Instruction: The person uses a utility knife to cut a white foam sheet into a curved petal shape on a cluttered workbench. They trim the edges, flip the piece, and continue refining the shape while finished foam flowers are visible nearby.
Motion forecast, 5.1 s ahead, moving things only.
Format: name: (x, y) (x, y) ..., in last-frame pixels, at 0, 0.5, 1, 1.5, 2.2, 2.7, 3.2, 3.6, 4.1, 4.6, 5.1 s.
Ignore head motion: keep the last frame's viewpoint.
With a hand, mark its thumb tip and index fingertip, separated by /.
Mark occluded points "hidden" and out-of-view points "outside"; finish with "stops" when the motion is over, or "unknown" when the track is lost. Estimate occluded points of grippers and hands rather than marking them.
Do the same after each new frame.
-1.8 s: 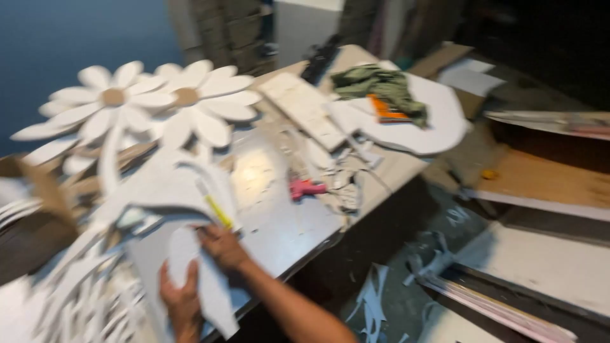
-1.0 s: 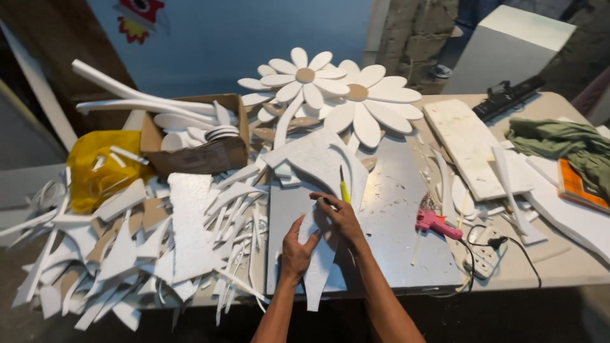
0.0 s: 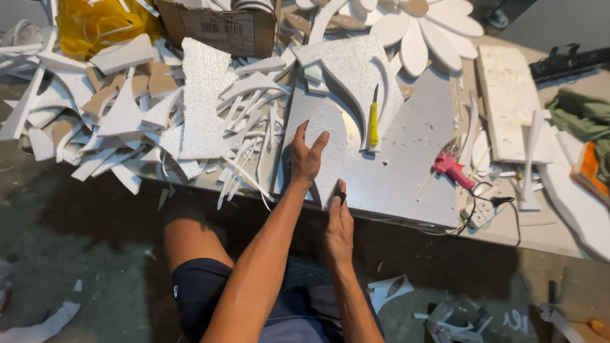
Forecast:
white foam petal: (327, 152) (334, 160) (329, 165) (328, 170) (328, 167) (341, 168) (341, 166) (347, 173) stops
dark sandpaper square: (340, 193) (359, 147) (353, 117) (354, 131) (354, 128) (368, 126) (364, 172) (345, 122) (359, 123) (353, 126) (353, 119)
left hand: (325, 132)/(311, 123) (339, 147)/(327, 126) (330, 150)/(322, 130) (335, 152)/(328, 132) (332, 148)/(319, 132) (346, 149)/(335, 133) (344, 149)/(335, 133) (355, 156)/(343, 135) (353, 156)/(347, 137) (355, 154)/(349, 133) (356, 155)/(349, 131)
right hand: (338, 197)/(342, 182) (355, 144)/(351, 144) (348, 123)/(340, 121) (351, 133)/(348, 116) (353, 132)/(355, 118) (364, 127)/(364, 113) (359, 172)/(366, 160) (338, 128)/(330, 124) (358, 133)/(346, 117) (353, 133)/(339, 120) (354, 120)/(344, 124)

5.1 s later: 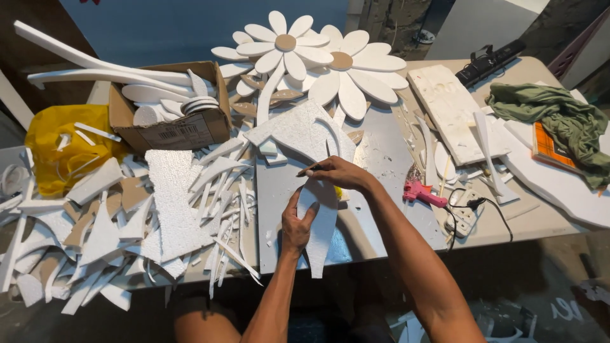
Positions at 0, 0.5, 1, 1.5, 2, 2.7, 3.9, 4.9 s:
white foam petal: (320, 221) (322, 217) (298, 195) (297, 193) (305, 196) (299, 191) (300, 194) (321, 224)
dark sandpaper square: (308, 171) (321, 167) (347, 205) (304, 184) (304, 182) (271, 163) (355, 205) (322, 164)
left hand: (321, 202)/(309, 182) (313, 198)/(304, 182) (305, 197)/(301, 190) (317, 213)/(316, 205) (326, 202)/(319, 197) (325, 209)/(322, 202) (307, 196)/(303, 192) (332, 219)/(325, 227)
right hand: (307, 173)/(303, 177) (319, 176)/(310, 163) (335, 200)/(344, 188) (315, 196)/(299, 178) (311, 191)/(296, 178) (282, 177)/(263, 160) (354, 209)/(355, 195) (334, 186)/(319, 190)

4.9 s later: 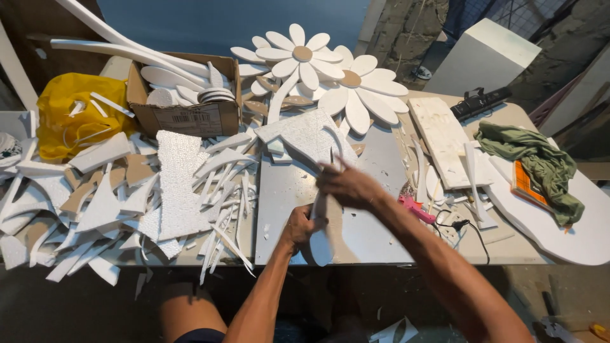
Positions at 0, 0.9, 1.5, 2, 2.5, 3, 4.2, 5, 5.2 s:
white foam petal: (320, 224) (326, 228) (307, 185) (320, 203) (322, 207) (322, 198) (362, 189) stops
dark sandpaper square: (326, 170) (354, 180) (363, 227) (350, 217) (348, 161) (354, 221) (374, 220) (377, 214) (377, 214)
yellow utility knife: (333, 159) (333, 159) (333, 159) (333, 159) (333, 159) (333, 159) (305, 190) (318, 174) (315, 178)
thin curved foam strip: (336, 141) (336, 141) (336, 141) (336, 141) (336, 141) (336, 141) (308, 161) (320, 154) (321, 156)
left hand: (332, 220)/(324, 227) (327, 229)/(326, 226) (303, 194)/(298, 190) (316, 201)/(310, 187) (317, 202)/(311, 186) (315, 198)/(312, 194) (313, 196)/(307, 191) (337, 195)/(320, 188) (319, 197)/(312, 190)
right hand: (334, 192)/(320, 194) (352, 188)/(346, 171) (343, 224)/(358, 219) (348, 214)/(350, 203) (347, 163)/(339, 158) (339, 223)/(344, 207) (364, 213)/(356, 214) (373, 208)/(373, 205) (370, 207)/(368, 210)

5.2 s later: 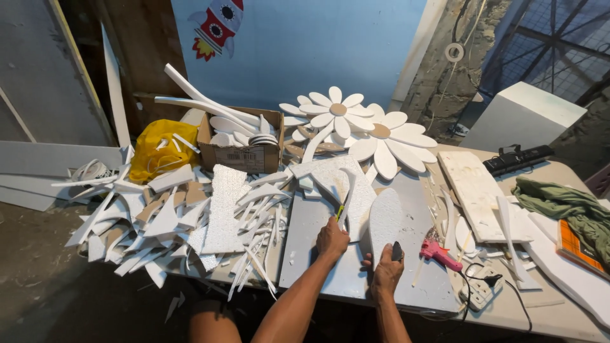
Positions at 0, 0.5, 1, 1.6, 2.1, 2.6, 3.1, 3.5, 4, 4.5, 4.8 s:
white foam petal: (385, 224) (361, 186) (245, 104) (226, 127) stops
dark sandpaper square: (396, 252) (378, 217) (304, 111) (386, 189) (392, 206) (405, 248) (387, 238) (386, 226) (399, 224) stops
yellow utility knife: (339, 212) (319, 216) (296, 219) hidden hidden hidden hidden hidden hidden hidden hidden
large angular foam sheet: (348, 183) (348, 183) (348, 183) (339, 180) (349, 184) (389, 199) (346, 205) (319, 211) stops
thin curved foam strip: (348, 195) (303, 204) (289, 200) (304, 201) (301, 200) (328, 198) (342, 212) (355, 223) (350, 215) (441, 200) (431, 221)
left hand: (343, 232)/(337, 225) (310, 231)/(308, 232) (305, 232)/(302, 226) (316, 225)/(312, 230) (311, 227)/(308, 224) (329, 233)/(315, 219) (351, 230)/(332, 220) (314, 225)/(299, 217) (310, 230)/(293, 223) (312, 232)/(302, 223) (313, 233)/(303, 223)
right hand: (390, 243)/(388, 246) (363, 211)/(367, 205) (300, 104)/(294, 117) (363, 190)/(393, 186) (373, 202)/(381, 201) (394, 236)/(389, 235) (368, 231)/(376, 223) (378, 216)/(382, 224) (356, 232)/(361, 232) (409, 219)/(431, 217) (391, 223)/(390, 240)

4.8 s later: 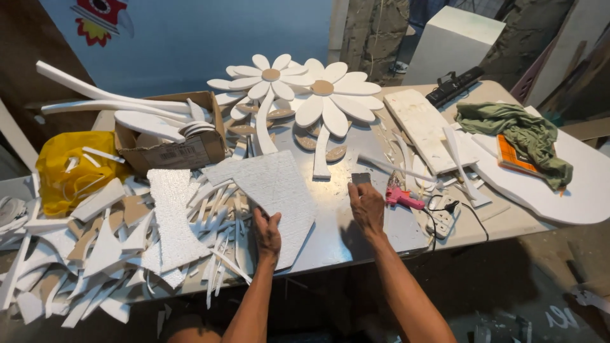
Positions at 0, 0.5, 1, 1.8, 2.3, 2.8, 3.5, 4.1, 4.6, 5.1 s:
yellow utility knife: hidden hidden (292, 198) (326, 180) (336, 191) (326, 166) (355, 204) (345, 223) (329, 232) (327, 222)
large angular foam sheet: (274, 194) (277, 191) (325, 165) (281, 200) (292, 203) (290, 204) (296, 231) (280, 231) (278, 226) (278, 224)
left hand: (279, 216)/(266, 208) (281, 209)/(267, 199) (322, 190)/(317, 187) (281, 217)/(270, 209) (309, 208)/(293, 205) (306, 209)/(299, 213) (300, 247)/(302, 221) (313, 207)/(284, 203) (313, 202)/(283, 201) (315, 201)/(283, 199)
right hand: (353, 184)/(355, 201) (327, 197)/(327, 207) (354, 193)/(345, 198) (327, 189)/(332, 192) (336, 199)/(338, 198) (335, 175)/(331, 175) (360, 211)/(358, 209) (348, 232)/(348, 228) (335, 246)/(335, 233) (332, 236)/(332, 225)

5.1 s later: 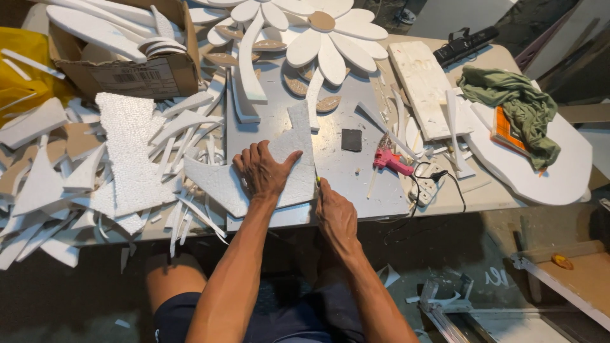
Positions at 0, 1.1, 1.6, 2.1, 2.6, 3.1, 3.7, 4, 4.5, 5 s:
yellow utility knife: (317, 178) (406, 111) (417, 105) (436, 82) (377, 157) (340, 203) (334, 189) (324, 190) (321, 193) (321, 198)
large angular foam sheet: (260, 174) (264, 177) (281, 163) (272, 177) (241, 184) (274, 163) (269, 173) stops
whitish rectangular board: (425, 90) (425, 90) (426, 76) (440, 44) (317, 93) (269, 180) stops
left hand: (303, 153)/(267, 146) (303, 153)/(271, 152) (288, 153)/(261, 155) (295, 149)/(269, 148) (272, 143)/(246, 155) (307, 134)/(274, 134) (299, 141)/(271, 146) stops
right hand: (319, 193)/(319, 182) (408, 120)/(409, 118) (406, 116)/(427, 109) (441, 93)/(453, 86) (376, 155)/(382, 148) (346, 207)/(343, 190) (331, 200)/(335, 188) (324, 199)/(325, 190) (324, 202)/(324, 198) (326, 214)/(325, 205)

